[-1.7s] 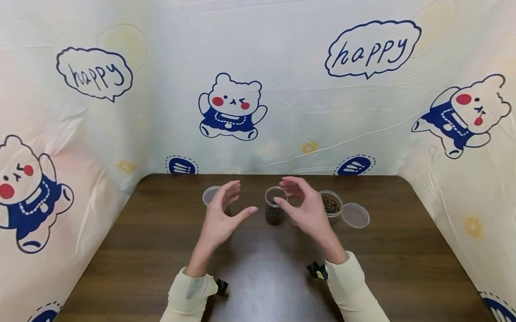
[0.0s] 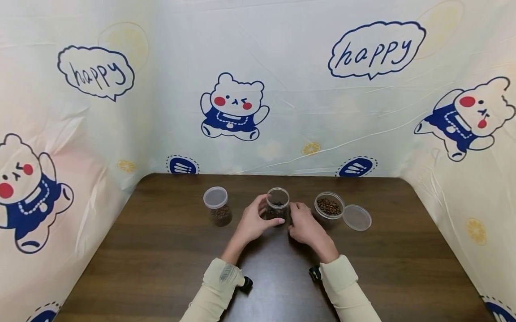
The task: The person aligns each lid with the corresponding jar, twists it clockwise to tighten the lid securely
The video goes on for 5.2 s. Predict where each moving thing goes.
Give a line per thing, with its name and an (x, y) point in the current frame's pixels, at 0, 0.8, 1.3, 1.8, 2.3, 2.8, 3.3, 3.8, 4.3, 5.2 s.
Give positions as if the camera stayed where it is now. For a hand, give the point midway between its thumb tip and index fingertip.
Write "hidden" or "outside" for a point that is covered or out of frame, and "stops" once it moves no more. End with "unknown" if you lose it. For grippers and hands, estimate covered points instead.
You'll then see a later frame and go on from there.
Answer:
narrow clear jar of dark beans: (277, 207) (277, 207) (277, 206) (274, 207) (275, 219) (275, 242) (273, 253) stops
small clear round lid: hidden hidden hidden hidden (291, 226) (294, 241) (294, 253) (295, 252) (299, 252) (303, 249)
left hand: (269, 207) (271, 206) (272, 205) (269, 206) (269, 219) (270, 242) (268, 253) stops
right hand: (283, 215) (284, 217) (285, 219) (282, 222) (282, 227) (285, 240) (286, 251) (286, 252) (293, 254) (295, 248)

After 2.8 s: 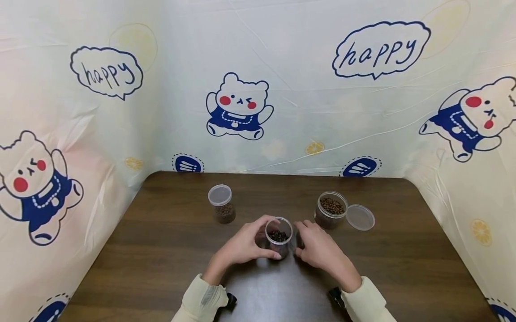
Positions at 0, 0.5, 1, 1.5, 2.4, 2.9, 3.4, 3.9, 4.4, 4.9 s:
narrow clear jar of dark beans: (278, 239) (276, 250) (274, 248) (274, 247) (275, 248) (275, 247) (275, 247) (274, 249) stops
small clear round lid: (297, 240) (297, 252) (298, 251) (302, 251) (306, 247) (305, 245) (300, 233) (284, 233) (276, 238) (275, 239)
left hand: (273, 240) (271, 251) stops
right hand: (288, 239) (289, 249) (289, 250) (296, 253) (298, 247) (296, 247) (288, 234) (273, 236) (266, 240) (265, 239)

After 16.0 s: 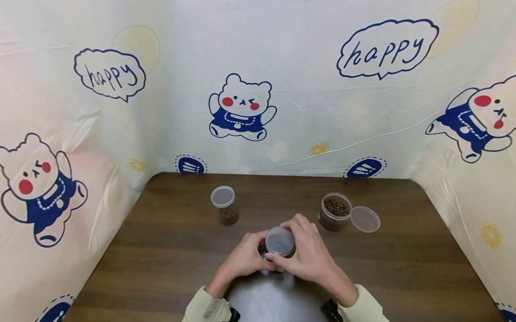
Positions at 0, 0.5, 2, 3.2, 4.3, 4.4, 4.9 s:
narrow clear jar of dark beans: (279, 253) (278, 253) (285, 230) (280, 207) stops
small clear round lid: (280, 241) (278, 240) (286, 218) (281, 195) stops
left hand: (277, 253) (276, 253) (274, 231) (271, 209) (271, 209) (271, 209) (267, 204)
right hand: (266, 243) (267, 244) (278, 226) (276, 203) stops

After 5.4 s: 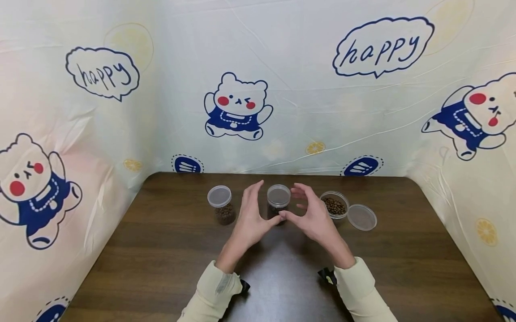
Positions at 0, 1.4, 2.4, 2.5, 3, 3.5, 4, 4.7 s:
left hand: (265, 198) (321, 206) (323, 207) (323, 207) (325, 210) (327, 209) (326, 209) (325, 217)
right hand: (281, 199) (347, 201) (356, 217) (356, 217) (355, 217) (355, 216) (354, 217) (351, 219)

